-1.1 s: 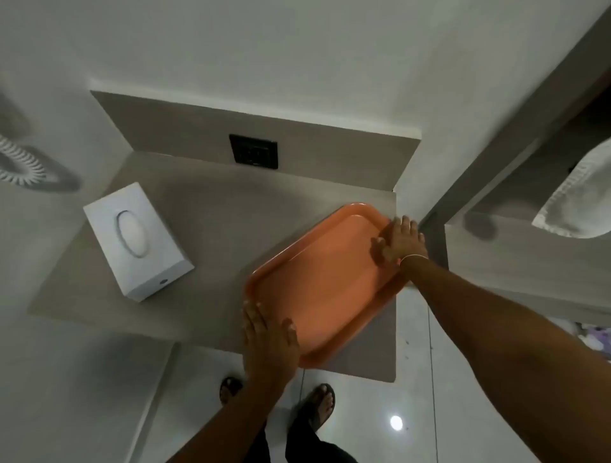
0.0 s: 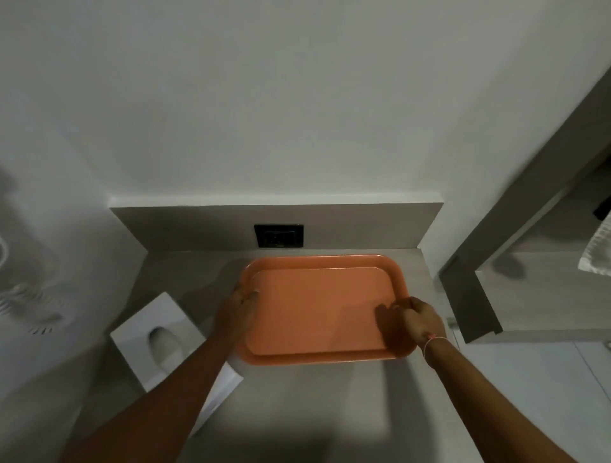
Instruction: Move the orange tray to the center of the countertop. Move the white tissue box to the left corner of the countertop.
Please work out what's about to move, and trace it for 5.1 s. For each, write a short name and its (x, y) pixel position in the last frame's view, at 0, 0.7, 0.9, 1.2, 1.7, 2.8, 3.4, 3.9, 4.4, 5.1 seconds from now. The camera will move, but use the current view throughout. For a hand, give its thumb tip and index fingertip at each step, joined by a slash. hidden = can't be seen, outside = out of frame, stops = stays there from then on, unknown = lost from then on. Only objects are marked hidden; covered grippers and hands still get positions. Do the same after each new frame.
orange plastic tray: (325, 309) (315, 301) (315, 300) (315, 301) (315, 291) stops
white tissue box: (170, 355) (170, 355) (170, 355) (170, 355) (170, 355) (175, 356) (156, 304) (154, 299) (150, 301) (139, 290)
left hand: (255, 288)/(252, 289) (265, 299)/(248, 283) (297, 354)/(274, 320) (300, 376)/(277, 339) (297, 361)/(277, 326) (158, 378)/(129, 367) (124, 313)/(115, 297) (132, 334)/(112, 313) (145, 415)/(131, 394) (141, 422)/(129, 397)
right hand: (396, 308)/(394, 307) (378, 309)/(387, 296) (354, 351)/(366, 313) (347, 375)/(358, 338) (346, 358)/(356, 324) (201, 347)/(190, 316) (170, 310)/(176, 287) (168, 330)/(180, 296) (191, 386)/(175, 350) (166, 378)/(151, 336)

